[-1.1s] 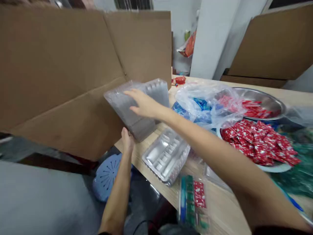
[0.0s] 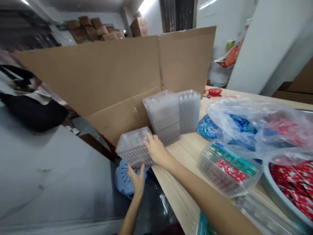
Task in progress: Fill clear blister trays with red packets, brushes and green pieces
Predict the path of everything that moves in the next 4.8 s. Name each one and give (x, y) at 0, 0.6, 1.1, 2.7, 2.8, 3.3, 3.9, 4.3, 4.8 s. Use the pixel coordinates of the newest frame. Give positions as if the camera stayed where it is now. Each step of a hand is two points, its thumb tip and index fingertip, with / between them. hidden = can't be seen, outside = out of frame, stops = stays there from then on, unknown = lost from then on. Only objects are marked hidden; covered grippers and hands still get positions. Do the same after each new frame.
medium stack of clear blister trays: (135, 149) (143, 139) (142, 137) (139, 138) stops
tall stack of filled blister trays: (229, 169) (229, 169) (229, 169) (199, 136) stops
short stack of filled blister trays: (206, 225) (206, 225) (206, 225) (206, 225) (206, 225) outside (182, 161) (183, 152) (184, 153)
small stack of empty clear trays: (267, 215) (267, 215) (267, 215) (267, 215) (267, 215) (267, 215) (267, 215) (267, 215) outside
left hand: (141, 164)/(136, 161) (144, 155)/(138, 154) (149, 158)/(139, 154) (190, 137)/(189, 136) (190, 137)/(189, 136) (195, 222)/(192, 206) (183, 173)/(175, 157) (187, 161)/(173, 147) (240, 217)/(240, 208)
right hand: (147, 142)/(147, 134) (179, 150)/(174, 144) (269, 167)/(265, 157) (221, 173)/(216, 164) (229, 203)/(223, 187) outside (197, 188)/(197, 179) outside outside

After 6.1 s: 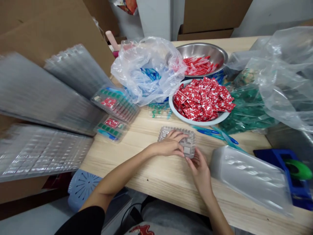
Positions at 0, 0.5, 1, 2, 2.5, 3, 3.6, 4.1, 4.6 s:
small stack of empty clear trays: (177, 141) (175, 142) (171, 142) stops
single clear blister tray: hidden hidden hidden (160, 170) (166, 180) (174, 172) (172, 176) (179, 180) (177, 179)
blue and teal brush: (209, 133) (209, 133) (209, 133) (209, 133) (209, 133) (207, 135) (170, 163) (181, 166) (176, 166)
left hand: (182, 157)/(184, 156) (182, 156)/(184, 158) (176, 154)/(179, 157) (145, 169)/(146, 164) (151, 188)/(156, 187) (160, 184)/(164, 182) (161, 188)/(164, 186) (172, 168)/(178, 168) (148, 160)/(153, 160)
right hand: (188, 157)/(193, 147) (186, 157)/(191, 147) (180, 156)/(186, 144) (176, 169)/(175, 160) (181, 164)/(177, 167) (199, 125)/(198, 128) (176, 170)/(170, 163) (270, 128)/(254, 119) unknown

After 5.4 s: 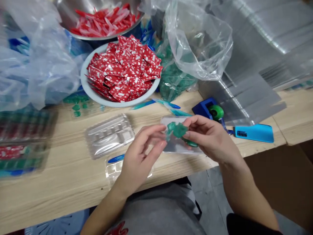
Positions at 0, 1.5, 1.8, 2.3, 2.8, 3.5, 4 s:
bunch of green plastic pieces: (178, 131) (194, 128) (194, 126) (186, 140) (180, 141) (181, 142) (172, 144)
left hand: (162, 142)/(165, 129) (162, 145)/(163, 146) (164, 145)/(165, 147) (179, 143)/(183, 133) (173, 149)/(181, 140) (174, 149)/(181, 144) (163, 145)/(171, 143)
right hand: (180, 134)/(184, 129) (191, 133)/(192, 120) (192, 132)/(195, 117) (189, 144)/(186, 128) (185, 152)/(177, 147) (188, 147)/(188, 138) (177, 151)/(177, 146)

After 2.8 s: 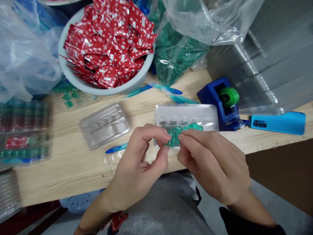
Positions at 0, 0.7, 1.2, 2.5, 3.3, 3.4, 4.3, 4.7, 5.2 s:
bunch of green plastic pieces: (175, 136) (173, 139) (161, 143) (161, 148) (173, 132) (173, 132) (178, 133) (177, 139) (134, 131)
left hand: (164, 147)/(171, 140) (163, 149)/(171, 145) (148, 144)/(158, 142) (152, 145)/(151, 146) (155, 118)/(161, 114) (158, 119)/(163, 116) (161, 135)/(170, 122) (166, 144)/(173, 137) (131, 130)/(135, 125)
right hand: (180, 151)/(167, 146) (180, 150)/(180, 138) (166, 153)/(159, 150) (152, 169)/(166, 151) (157, 117)/(162, 118) (162, 115)/(165, 115) (180, 140)/(177, 133) (180, 146)/(183, 143) (190, 144)/(189, 145)

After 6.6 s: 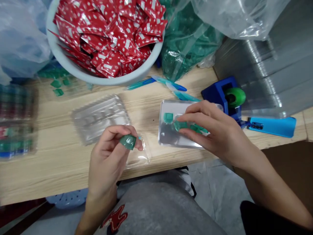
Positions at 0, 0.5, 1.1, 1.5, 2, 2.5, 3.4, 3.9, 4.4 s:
bunch of green plastic pieces: (128, 142) (140, 138) (204, 130) (199, 132) (205, 133) (200, 139) (203, 172) (204, 179) (210, 145)
green plastic piece: (181, 125) (180, 117) stops
left hand: (136, 139)/(131, 136) (143, 135)/(140, 133) (171, 141)/(182, 136) (191, 138)/(195, 132) (196, 139)/(199, 135) (193, 141)/(198, 143) (193, 164)/(198, 168) (202, 175)/(189, 168) (198, 145)/(207, 137)
right hand: (182, 127)/(179, 121) (184, 111)/(178, 116) (207, 133)/(203, 127) (193, 118)/(190, 119) (218, 134)/(212, 127) (206, 144)/(205, 137) (212, 174)/(207, 175) (211, 179)/(216, 171) (214, 155)/(216, 146)

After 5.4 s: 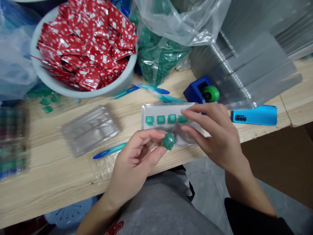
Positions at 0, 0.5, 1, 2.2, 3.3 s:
bunch of green plastic pieces: (168, 141) (166, 147) (170, 174) (198, 118) (191, 118)
left hand: (164, 145)/(164, 137) (159, 152)/(166, 144) (170, 181)/(175, 170) (172, 144)/(181, 131) (92, 92)/(97, 87)
right hand: (182, 128)/(177, 116) (171, 153)/(169, 142) (176, 167)/(174, 172) (202, 123)/(197, 115) (187, 119)/(184, 101)

